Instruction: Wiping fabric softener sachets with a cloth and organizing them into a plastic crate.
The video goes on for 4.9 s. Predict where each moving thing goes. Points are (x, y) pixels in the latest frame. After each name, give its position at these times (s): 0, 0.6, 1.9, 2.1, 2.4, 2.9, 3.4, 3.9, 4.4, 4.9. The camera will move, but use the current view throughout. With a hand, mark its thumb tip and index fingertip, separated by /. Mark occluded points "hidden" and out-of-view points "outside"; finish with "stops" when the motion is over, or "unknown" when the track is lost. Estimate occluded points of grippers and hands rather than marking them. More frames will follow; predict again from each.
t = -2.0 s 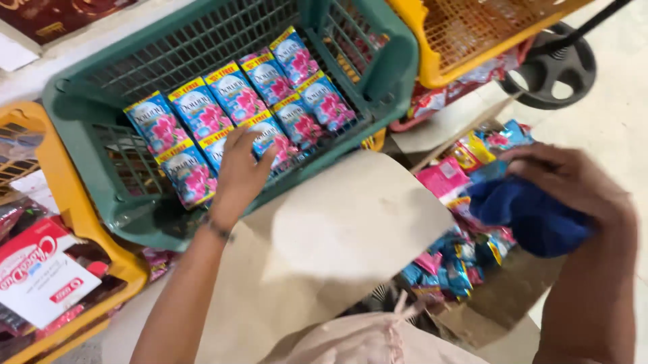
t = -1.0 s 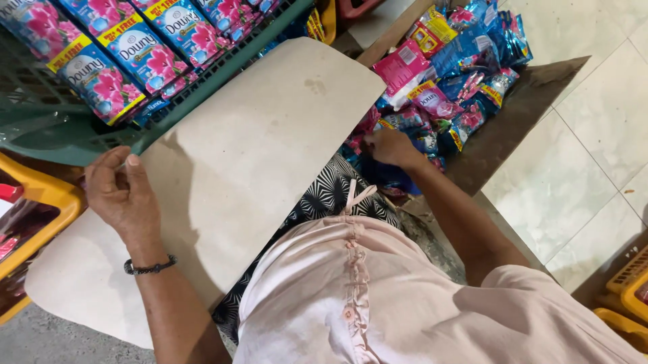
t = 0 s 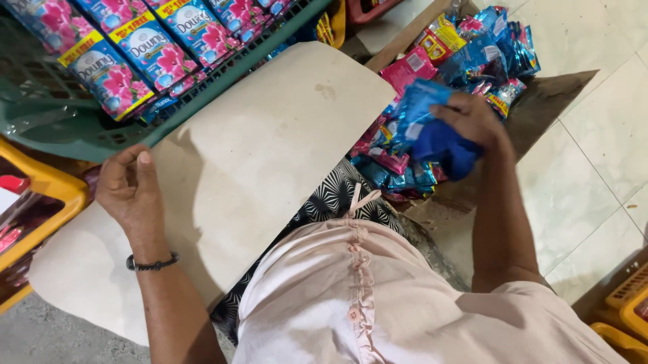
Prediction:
blue cloth: (448, 150) (303, 165) (354, 212) (352, 196) (326, 192) (324, 199) (311, 210) (313, 203) (308, 208) (314, 203)
blue Downy sachet: (420, 111) (212, 171) (281, 189) (252, 172) (261, 173) (263, 177) (252, 183) (258, 181) (256, 185) (261, 185)
blue Downy sachet: hidden (152, 294) (159, 336) stops
left hand: (143, 153)/(141, 152) (155, 185)/(206, 151) (270, 207)/(264, 168) (246, 191)/(249, 163) (267, 208)/(264, 178) (236, 177)/(244, 166) (220, 183)/(232, 179) (235, 183)/(246, 177) (237, 181)/(254, 171) (249, 184)/(266, 198)
right hand: (433, 113)/(446, 117) (263, 216)/(258, 209) (320, 174)/(303, 172) (324, 166)/(300, 131) (296, 150)/(289, 144) (291, 157)/(283, 154) (286, 168)/(282, 168) (292, 158)/(286, 154) (286, 160)/(280, 158) (278, 162)/(279, 162)

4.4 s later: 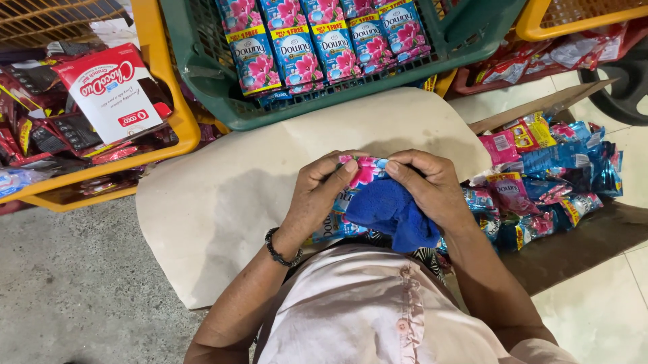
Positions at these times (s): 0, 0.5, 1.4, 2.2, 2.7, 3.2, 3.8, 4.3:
blue cloth: (393, 213) (400, 212) (421, 216) (400, 217) (400, 218) (398, 219) (398, 225) (403, 228)
blue Downy sachet: (361, 177) (362, 180) (359, 209) (357, 174) (357, 174) (355, 177) (352, 182) (354, 184)
left hand: (355, 166)/(366, 165) (355, 175)/(358, 194) (363, 192)/(360, 191) (324, 157)/(327, 152) (321, 159)/(317, 158) (333, 158)/(333, 148) (339, 155)/(341, 150) (343, 151)/(342, 154)
right hand: (392, 167)/(386, 165) (385, 166)/(383, 168) (385, 196)/(371, 166) (384, 182)/(386, 186) (386, 181)/(395, 188) (383, 180)/(380, 187) (380, 186)/(380, 194) (375, 195)/(386, 200)

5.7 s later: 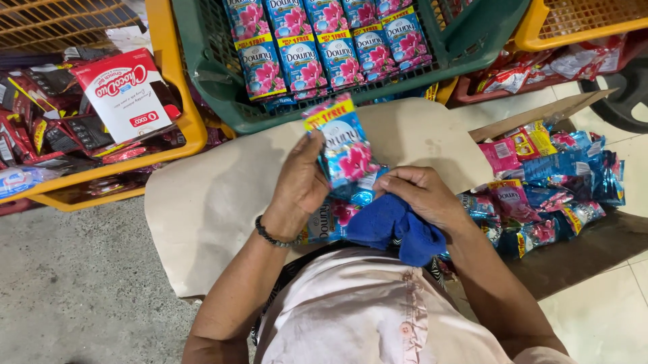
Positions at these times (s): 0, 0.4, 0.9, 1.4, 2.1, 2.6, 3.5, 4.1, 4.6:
blue cloth: (397, 226) (407, 227) (404, 209) (448, 99) (397, 48) (403, 50) (454, 70) (429, 177) (422, 206)
blue Downy sachet: (341, 141) (322, 128) (372, 132) (410, 27) outside outside (361, 1) stops
blue Downy sachet: (362, 187) (362, 187) (362, 187) (362, 187) (362, 187) (362, 187) (362, 187) (358, 165) (372, 172)
left hand: (318, 132)/(330, 126) (294, 118)/(313, 109) (346, 135)/(363, 133) (401, 61)/(396, 40) (353, 9)/(355, 2) (362, 27)/(364, 29) (343, 97)/(338, 94) (357, 156)/(350, 154) (344, 174)/(348, 171)
right hand: (385, 181)/(376, 188) (396, 185)/(385, 157) (392, 160)/(385, 162) (433, 50)/(431, 54) (382, 12)/(387, 10) (382, 11)/outside (421, 39)/(418, 31) (385, 164)/(388, 151) (398, 173)/(389, 175)

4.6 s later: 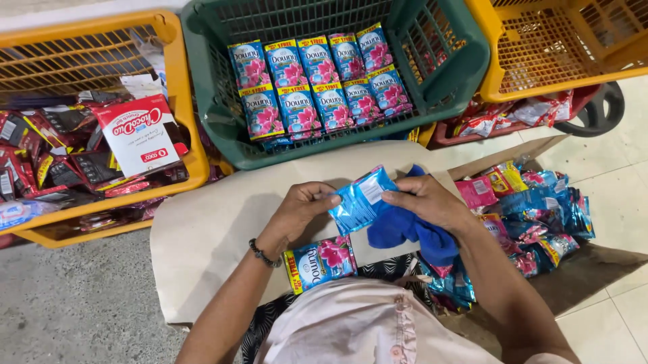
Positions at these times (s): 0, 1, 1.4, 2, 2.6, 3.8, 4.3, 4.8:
blue cloth: (410, 229) (410, 225) (404, 220) (406, 224) (396, 230) (390, 233) (393, 249) (400, 254)
blue Downy sachet: (362, 200) (366, 186) (363, 178) (370, 181) (360, 184) (348, 191) (341, 184) (360, 193)
left hand: (338, 201)/(341, 199) (326, 184)/(329, 190) (327, 186)/(327, 181) (332, 200)/(337, 195) (315, 192)/(321, 194) (309, 176)/(310, 178) (299, 170)/(300, 171) (316, 173)/(310, 164)
right hand: (387, 199)/(378, 201) (394, 185)/(385, 186) (392, 178)/(381, 176) (397, 180)/(386, 176) (387, 190)/(377, 185) (380, 189)/(367, 184) (377, 204)/(373, 216) (385, 204)/(380, 217)

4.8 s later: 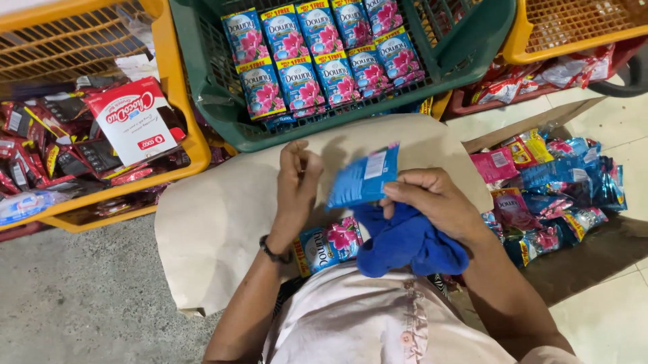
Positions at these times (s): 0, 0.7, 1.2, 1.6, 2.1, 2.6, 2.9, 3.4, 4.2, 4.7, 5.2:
blue cloth: (407, 243) (440, 223) (452, 219) (471, 172) (503, 145) (480, 83) (434, 56) (403, 90) (408, 76) (387, 66) (411, 51)
blue Downy sachet: (364, 177) (359, 155) (376, 155) (401, 135) (381, 133) (417, 22) (394, 4) (372, 56) (373, 46) (368, 58) (372, 54)
left hand: (317, 157)/(311, 147) (347, 175)/(349, 158) (357, 170)/(357, 147) (381, 144)/(386, 118) (368, 127)/(384, 116) outside (381, 26)/(379, 38) (357, 70)/(358, 67) (386, 81)/(383, 55) (376, 89)/(384, 76) (363, 86)/(369, 83)
right hand: (391, 190)/(385, 203) (419, 186)/(410, 178) (419, 184)/(415, 165) (445, 127)/(446, 89) (454, 136)/(440, 113) (447, 35)/(439, 38) (419, 16)/(416, 16) (388, 63)/(391, 62) (395, 54)/(392, 54) (363, 37)/(380, 28) (385, 10)/(398, 8)

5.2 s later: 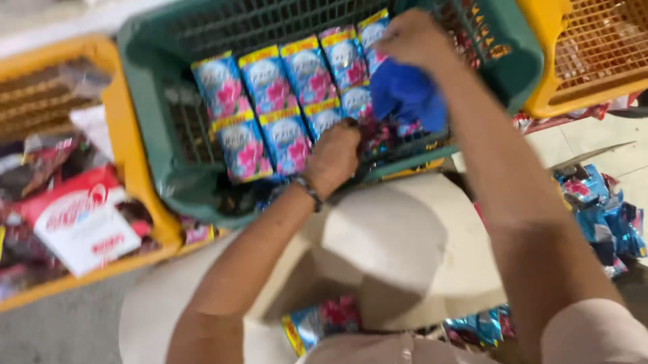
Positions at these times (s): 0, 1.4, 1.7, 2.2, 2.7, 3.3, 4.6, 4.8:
blue cloth: (407, 96) (425, 352) (418, 347) (394, 354) (411, 346) (412, 339) (429, 309) (425, 315)
blue Downy sachet: (322, 323) (332, 274) (332, 267) (328, 224) (346, 257) (362, 236) (358, 191) (358, 175)
left hand: (352, 146)/(358, 141) (318, 306)/(317, 313) (316, 295)/(320, 302) (289, 281)/(293, 257) (313, 281)/(325, 274) (322, 284)/(328, 284) (325, 230)/(330, 235) (326, 215)/(333, 220)
right hand: (375, 51)/(390, 46) (374, 307)/(363, 293) (376, 296)/(369, 294) (377, 292)/(367, 283) (373, 285)/(369, 286) (390, 270)/(382, 264) (399, 244)/(390, 249) (395, 258)/(388, 260)

